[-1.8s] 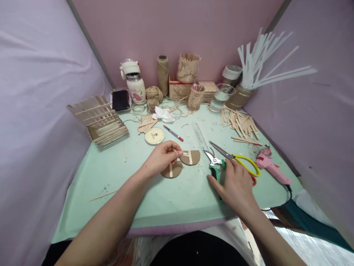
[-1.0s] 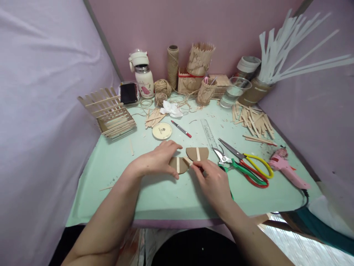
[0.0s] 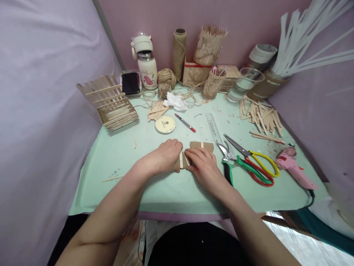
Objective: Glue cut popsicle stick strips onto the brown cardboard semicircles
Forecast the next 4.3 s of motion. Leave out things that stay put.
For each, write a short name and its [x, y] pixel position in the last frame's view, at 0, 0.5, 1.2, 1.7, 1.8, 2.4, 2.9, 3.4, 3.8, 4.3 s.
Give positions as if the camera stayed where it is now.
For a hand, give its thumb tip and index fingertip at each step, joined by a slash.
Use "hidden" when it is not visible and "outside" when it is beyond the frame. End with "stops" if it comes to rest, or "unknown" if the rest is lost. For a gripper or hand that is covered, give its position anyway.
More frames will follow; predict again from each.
left hand: [177, 167]/[180, 156] [179, 168]/[180, 156] [179, 167]/[180, 157] [179, 167]/[180, 157] [178, 167]/[179, 156] [182, 163]/[184, 157] [181, 162]/[182, 157] [183, 159]/[183, 153] [183, 161]/[184, 157] [183, 162]/[184, 157]
right hand: [190, 164]/[182, 154] [190, 165]/[181, 152] [189, 165]/[186, 142] [189, 164]/[185, 143] stops

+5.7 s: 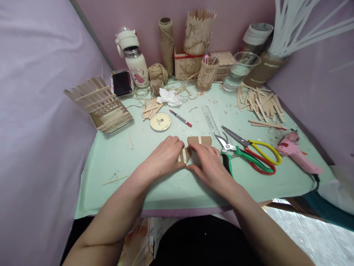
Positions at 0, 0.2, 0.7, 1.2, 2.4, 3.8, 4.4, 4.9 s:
green-handled pruning shears: [231, 151] [231, 151] [231, 151] [231, 151] [231, 151] [222, 156] [215, 158] [207, 160]
short cut popsicle stick strip: [185, 155] [185, 155] [185, 156] [185, 156] [196, 146] [189, 140] [192, 141] [193, 142]
left hand: [187, 161]/[183, 155] [185, 160]/[183, 155] [183, 159]/[183, 155] [183, 159]/[183, 155] [199, 153]/[195, 139] [195, 137]/[191, 140] [198, 140]/[194, 143] [199, 143]/[198, 144]
right hand: [192, 162]/[188, 145] [191, 162]/[188, 146] [190, 162]/[187, 146] [190, 163]/[187, 146] [201, 150]/[198, 155] [220, 169]/[217, 148] [213, 170]/[212, 149] [208, 170]/[208, 153]

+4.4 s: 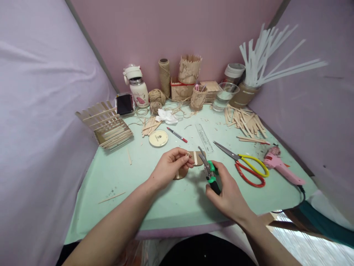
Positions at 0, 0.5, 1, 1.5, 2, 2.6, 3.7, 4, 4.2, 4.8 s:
green-handled pruning shears: [210, 172] [203, 175] [202, 174] [204, 174] [202, 176] [204, 177] [206, 178] [209, 176] [207, 178] [208, 180]
short cut popsicle stick strip: [188, 156] [189, 157] [187, 157] [189, 158] [188, 159] [188, 159] [192, 159] [195, 160] [192, 162] [191, 164]
left hand: [193, 155]/[190, 158] [194, 158]/[193, 158] [195, 158]/[194, 159] [195, 158]/[194, 161] [196, 159]/[195, 161] [197, 160]/[196, 163] [200, 163]/[199, 166] [198, 162]/[198, 164] [195, 164]/[199, 165] [193, 166]/[197, 169]
right hand: [208, 184]/[206, 164] [204, 184]/[203, 167] [203, 184]/[202, 171] [205, 184]/[203, 173] [204, 185]/[203, 171] [207, 187]/[205, 179] [207, 189]/[208, 185] [210, 187]/[210, 181] [211, 190]/[210, 183] [212, 191]/[212, 186]

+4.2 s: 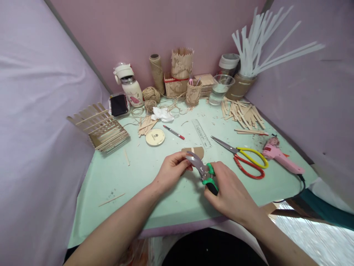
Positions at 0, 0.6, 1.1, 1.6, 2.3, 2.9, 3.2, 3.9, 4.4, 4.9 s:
green-handled pruning shears: [205, 174] [206, 176] [210, 174] [207, 178] [215, 169] [210, 174] [208, 177] stops
right hand: [209, 186]/[208, 179] [211, 187]/[210, 182] [211, 184]/[211, 178] [213, 187]/[212, 181] [216, 181]/[219, 177] [216, 185]/[215, 180] [214, 188]/[214, 181] [214, 189]/[215, 183] [215, 190]/[214, 183] [215, 191]/[216, 185]

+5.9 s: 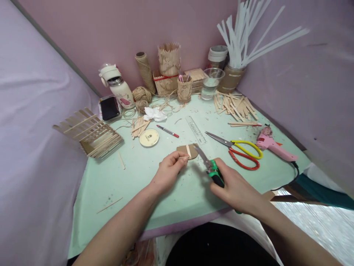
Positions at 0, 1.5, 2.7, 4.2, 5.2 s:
green-handled pruning shears: [211, 168] [219, 159] stops
short cut popsicle stick strip: [186, 158] [191, 163] [177, 152] [170, 150] [169, 154]
left hand: [188, 157]/[188, 159] [193, 161]/[191, 166] [176, 151]/[176, 157] [170, 142]/[173, 150] [171, 143]/[173, 151]
right hand: [214, 182]/[215, 177] [200, 167]/[197, 157] [184, 149]/[183, 154] [201, 111]/[201, 106] [178, 100]/[180, 96]

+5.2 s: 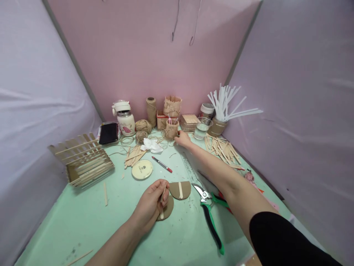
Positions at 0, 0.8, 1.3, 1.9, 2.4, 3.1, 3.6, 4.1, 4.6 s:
short cut popsicle stick strip: [164, 191] [164, 193] [170, 189] [168, 188] [171, 196] [174, 201] [174, 199] [172, 191] [174, 191]
short cut popsicle stick strip: hidden [186, 138] [183, 175] [171, 191] [170, 194] [174, 201] [174, 198] [174, 193] [175, 192]
left hand: [167, 179]/[168, 189] [167, 178]/[168, 184] [172, 186]/[173, 185] [169, 185]/[173, 183] [172, 187]/[172, 184] [177, 195]/[177, 194] [177, 192]/[176, 191] [172, 184]/[171, 185] [172, 186]/[172, 185]
right hand: [176, 136]/[178, 133] [182, 136]/[184, 134] [179, 171]/[182, 172] [176, 195]/[172, 201] [172, 208]/[171, 187] [173, 213]/[174, 181] [172, 216]/[173, 181] [174, 193]/[175, 198] [179, 192]/[181, 200]

